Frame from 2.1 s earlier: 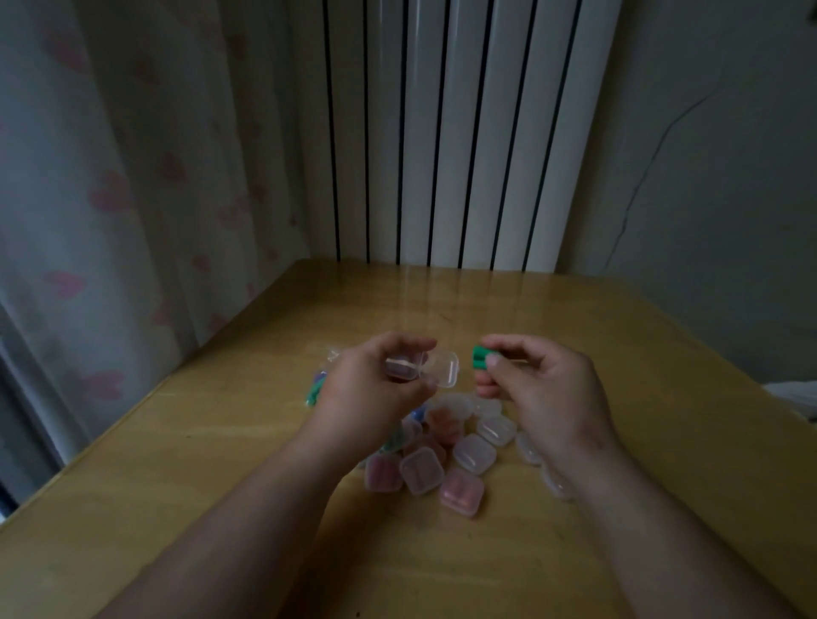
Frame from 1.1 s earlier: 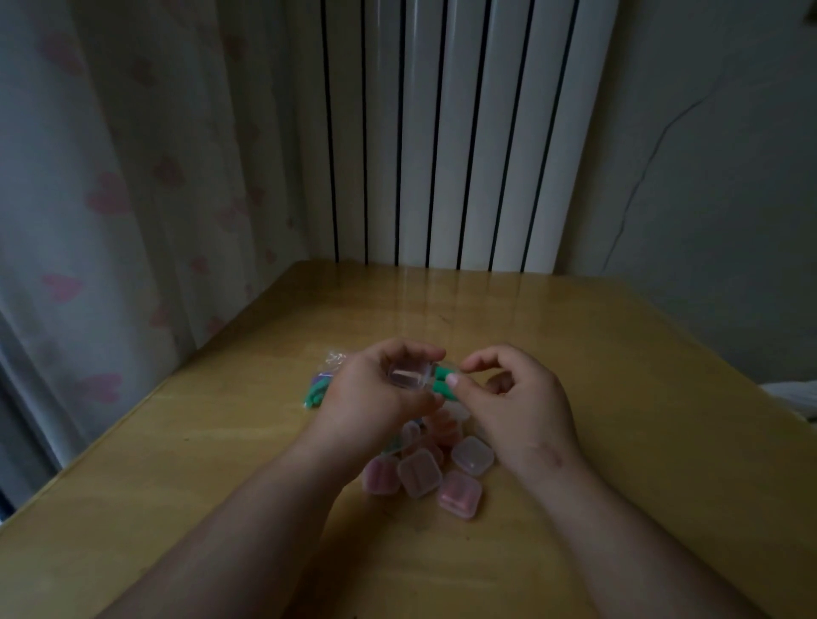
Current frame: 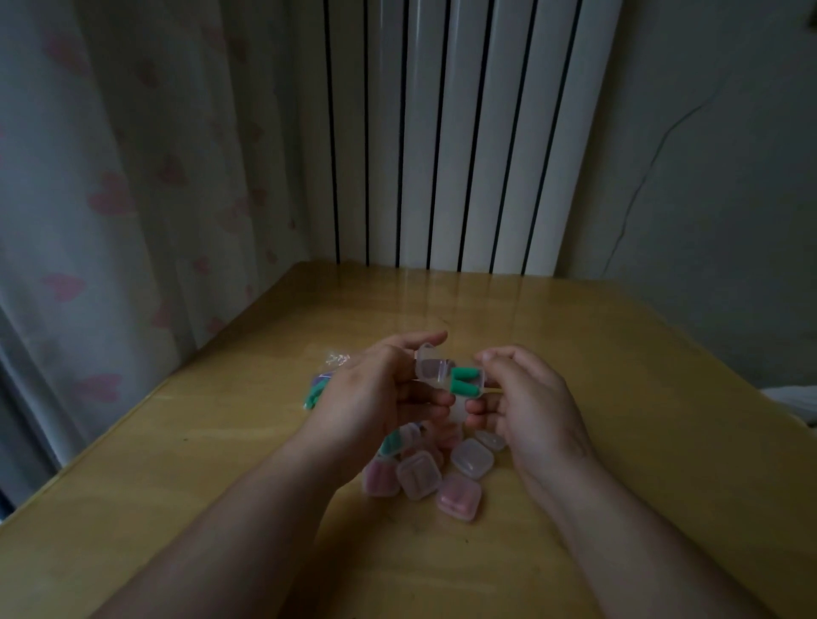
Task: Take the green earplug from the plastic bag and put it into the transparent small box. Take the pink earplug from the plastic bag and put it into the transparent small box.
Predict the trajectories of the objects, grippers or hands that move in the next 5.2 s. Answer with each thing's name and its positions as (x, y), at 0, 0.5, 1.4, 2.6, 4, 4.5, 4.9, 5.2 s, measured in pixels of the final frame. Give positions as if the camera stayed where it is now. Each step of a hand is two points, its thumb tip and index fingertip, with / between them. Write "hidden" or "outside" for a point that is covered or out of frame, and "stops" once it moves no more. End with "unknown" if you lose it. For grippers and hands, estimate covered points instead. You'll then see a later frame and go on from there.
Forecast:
pair of green earplugs: (465, 382) (461, 387) (446, 457) stops
small transparent box: (452, 375) (460, 384) (445, 456) stops
clear plastic bag of earplugs: (329, 375) (329, 375) (393, 375) (450, 353) (433, 388) (437, 388) stops
pair of pink earplugs: hidden hidden hidden hidden (409, 364) (424, 369) (425, 365) (434, 362)
left hand: (405, 358)/(444, 338) (424, 387)/(423, 344) (372, 376)/(369, 355) (411, 341)/(413, 347) (411, 370)/(417, 352) (427, 376)/(427, 352) (421, 375)/(418, 361) (410, 371)/(418, 352)
right hand: (483, 355)/(470, 362) (463, 359)/(461, 370) (444, 399)/(446, 403) (458, 365)/(461, 342) (452, 378)/(423, 364) (435, 379)/(434, 362) (433, 385)/(438, 366) (442, 377)/(436, 353)

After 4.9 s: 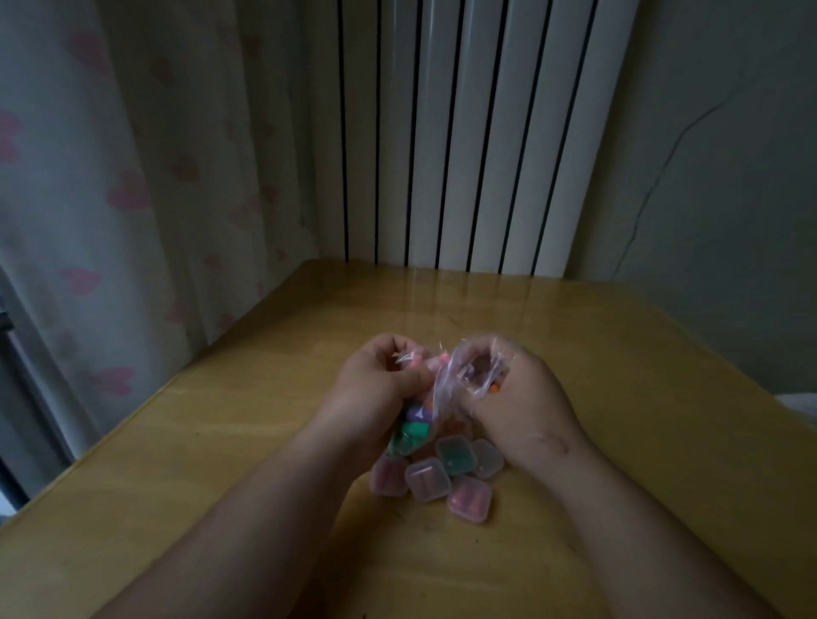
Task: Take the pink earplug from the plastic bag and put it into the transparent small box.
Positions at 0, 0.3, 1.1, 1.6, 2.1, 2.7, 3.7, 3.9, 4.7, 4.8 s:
clear plastic bag of earplugs: (444, 385) (448, 382) (450, 379) (475, 366) (419, 320) (403, 367) stops
pair of pink earplugs: (437, 364) (446, 361) (458, 346) (469, 348) (500, 324) (494, 360) (506, 379) (517, 368) (471, 398) (470, 401)
small transparent box: (486, 458) (486, 458) (486, 458) (486, 458) (486, 458) (486, 458) (505, 469) (501, 417) (434, 348) (434, 350)
left hand: (433, 374)/(430, 360) (422, 369)/(429, 351) (415, 363)/(425, 341) (471, 381)/(461, 365) (395, 333)/(388, 343) (369, 369)/(368, 355) (518, 456)/(499, 421) (517, 417)/(501, 388) (416, 342)/(440, 326) (417, 343)/(443, 327)
right hand: (444, 384)/(450, 365) (454, 376)/(448, 352) (467, 361)/(465, 344) (480, 365)/(470, 347) (500, 329)/(506, 314) (492, 362)/(499, 354) (503, 369)/(510, 369) (520, 360)/(521, 357) (468, 375)/(464, 374) (465, 377)/(460, 378)

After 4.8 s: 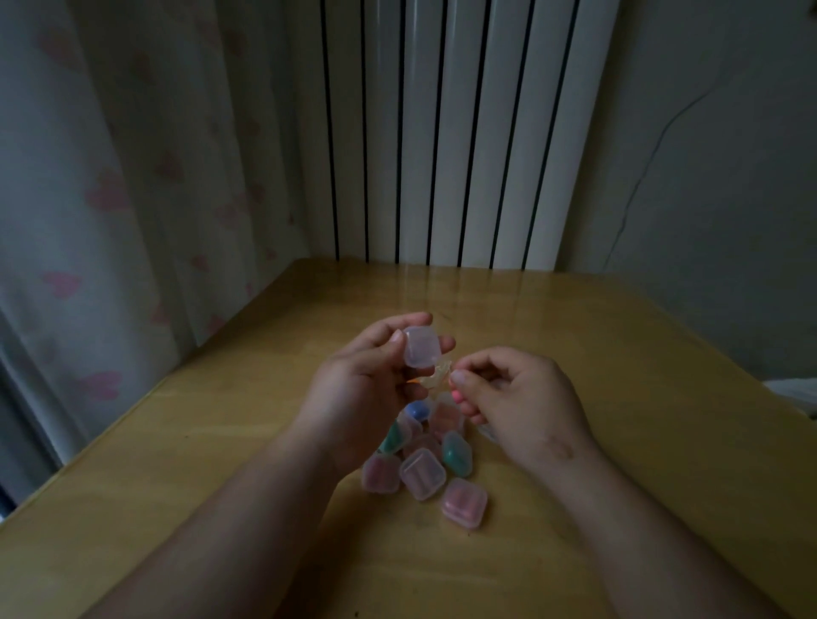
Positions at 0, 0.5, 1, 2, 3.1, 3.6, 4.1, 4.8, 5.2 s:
pair of pink earplugs: (458, 396) (460, 396) (459, 385) (452, 399) (461, 396) (440, 369) (442, 370) (447, 365) (463, 376)
small transparent box: (421, 346) (429, 346) (445, 352) (437, 365) (430, 373) (419, 372) (422, 369) (449, 365) (466, 376)
left hand: (404, 339)/(430, 323) (408, 350)/(428, 318) (429, 371)/(438, 318) (438, 383)/(445, 355) (418, 371)/(444, 345) (443, 385)/(446, 344) (444, 388)/(443, 341) (431, 365)/(446, 340) (402, 350)/(414, 329)
right hand: (453, 372)/(449, 373) (452, 369)/(450, 371) (461, 365)/(444, 371) (448, 375)/(436, 386) (456, 378)/(448, 384) (440, 367)/(443, 364) (447, 360)/(447, 350) (479, 341)/(454, 350) (464, 365)/(468, 362)

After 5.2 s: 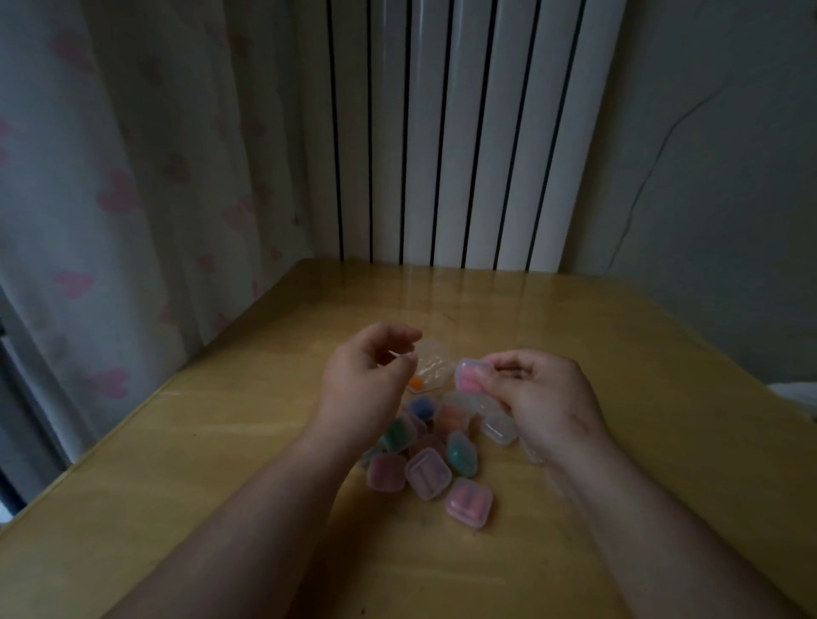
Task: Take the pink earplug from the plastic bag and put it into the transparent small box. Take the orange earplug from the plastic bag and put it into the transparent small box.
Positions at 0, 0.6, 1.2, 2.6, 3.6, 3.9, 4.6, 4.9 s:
clear plastic bag of earplugs: (428, 370) (407, 365) (450, 361) (454, 348) (442, 364) (439, 369) (439, 374) (433, 364)
pair of pink earplugs: (470, 376) (479, 447) stops
small transparent box: (472, 376) (479, 447) stops
left hand: (409, 350)/(420, 330) (380, 373)/(378, 333) (420, 355)/(437, 334) (424, 362)/(411, 325) (414, 382)/(393, 317) (423, 389)/(407, 313) (423, 367)/(420, 338) (410, 349)/(391, 320)
right hand: (471, 366)/(474, 363) (469, 414)/(472, 418) (467, 375)/(455, 367) (464, 334)/(495, 343) (464, 362)/(457, 375) (467, 387)/(470, 409) (429, 396)/(438, 386) (439, 388)/(443, 373)

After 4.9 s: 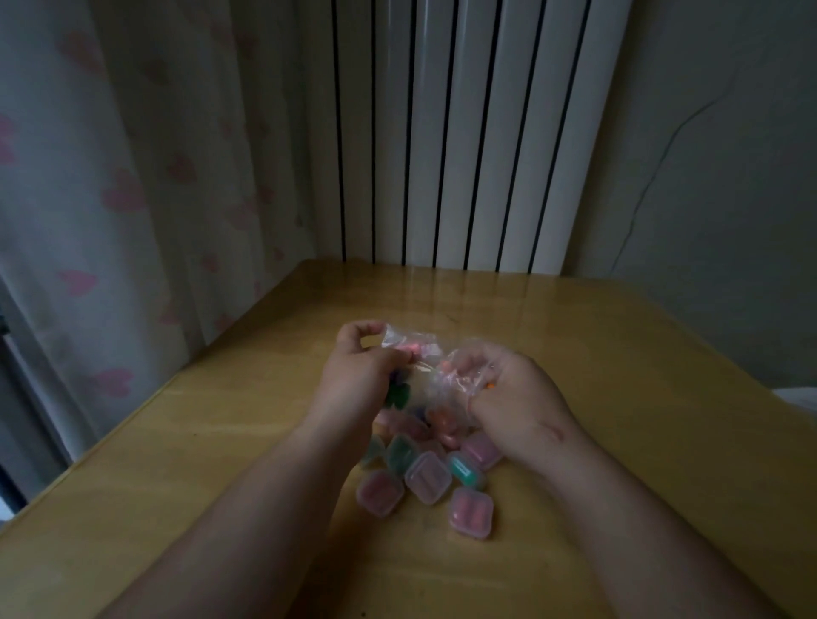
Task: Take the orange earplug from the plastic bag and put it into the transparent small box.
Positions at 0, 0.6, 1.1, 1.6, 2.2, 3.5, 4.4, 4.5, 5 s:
clear plastic bag of earplugs: (435, 366) (397, 365) (352, 358) stops
pair of orange earplugs: hidden (461, 382) (463, 377) (449, 369) (481, 369) (504, 389) (484, 378) (482, 365) (490, 357)
small transparent box: hidden hidden (504, 432) (504, 432) (504, 432) (504, 432) (493, 397) (475, 381) (447, 363)
left hand: (412, 351)/(394, 322) (371, 344)/(341, 328) (452, 377)/(470, 353) (446, 368)/(451, 346) (450, 368)/(450, 365) (441, 362)/(449, 358) (440, 358)/(448, 353) (448, 364)/(453, 348) (434, 369)/(437, 333)
right hand: (441, 391)/(445, 375) (457, 379)/(465, 385) (467, 366)/(455, 383) (465, 361)/(474, 381) (501, 374)/(492, 349) (501, 388)/(495, 379) (485, 378)/(474, 374) (473, 370)/(466, 363) (481, 362)/(476, 351)

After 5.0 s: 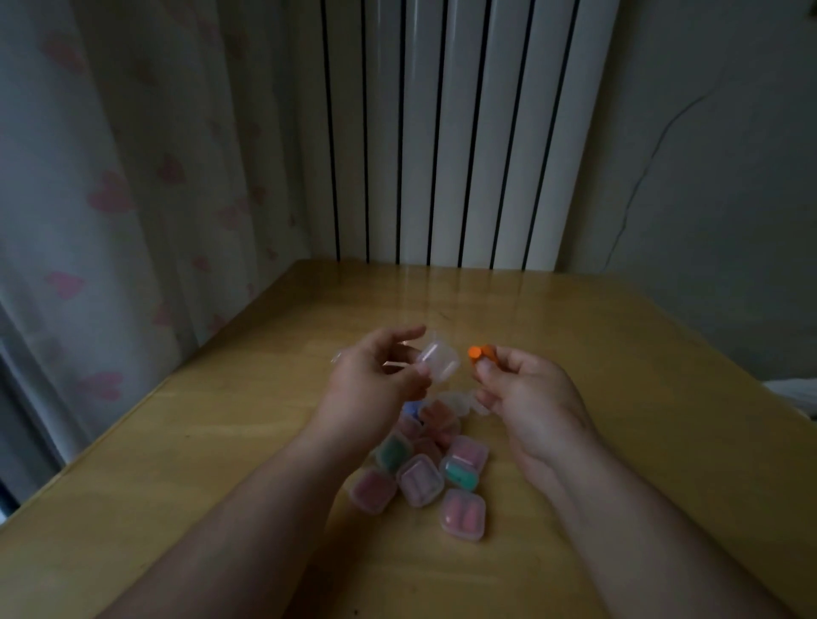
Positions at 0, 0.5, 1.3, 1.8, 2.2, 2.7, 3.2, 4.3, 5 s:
pair of orange earplugs: (481, 354) (460, 375) (474, 376) (460, 383) (457, 403) (457, 390) (464, 397) (447, 370) (448, 377)
small transparent box: (437, 360) (438, 361) (443, 370) (437, 366) (430, 368) (437, 363) (430, 366) (419, 370) (422, 369)
left hand: (425, 366)/(428, 331) (432, 378)/(446, 347) (436, 367)/(445, 332) (441, 389)/(447, 337) (455, 395)/(423, 363) (443, 376)/(433, 355) (405, 352)/(426, 320) (443, 389)/(444, 352) (436, 393)/(438, 340)
right hand: (473, 359)/(467, 348) (453, 380)/(454, 363) (444, 380)/(447, 357) (455, 360)/(444, 372) (447, 367)/(432, 392) (448, 362)/(432, 379) (455, 367)/(445, 377) (443, 369)/(442, 358) (450, 362)/(458, 357)

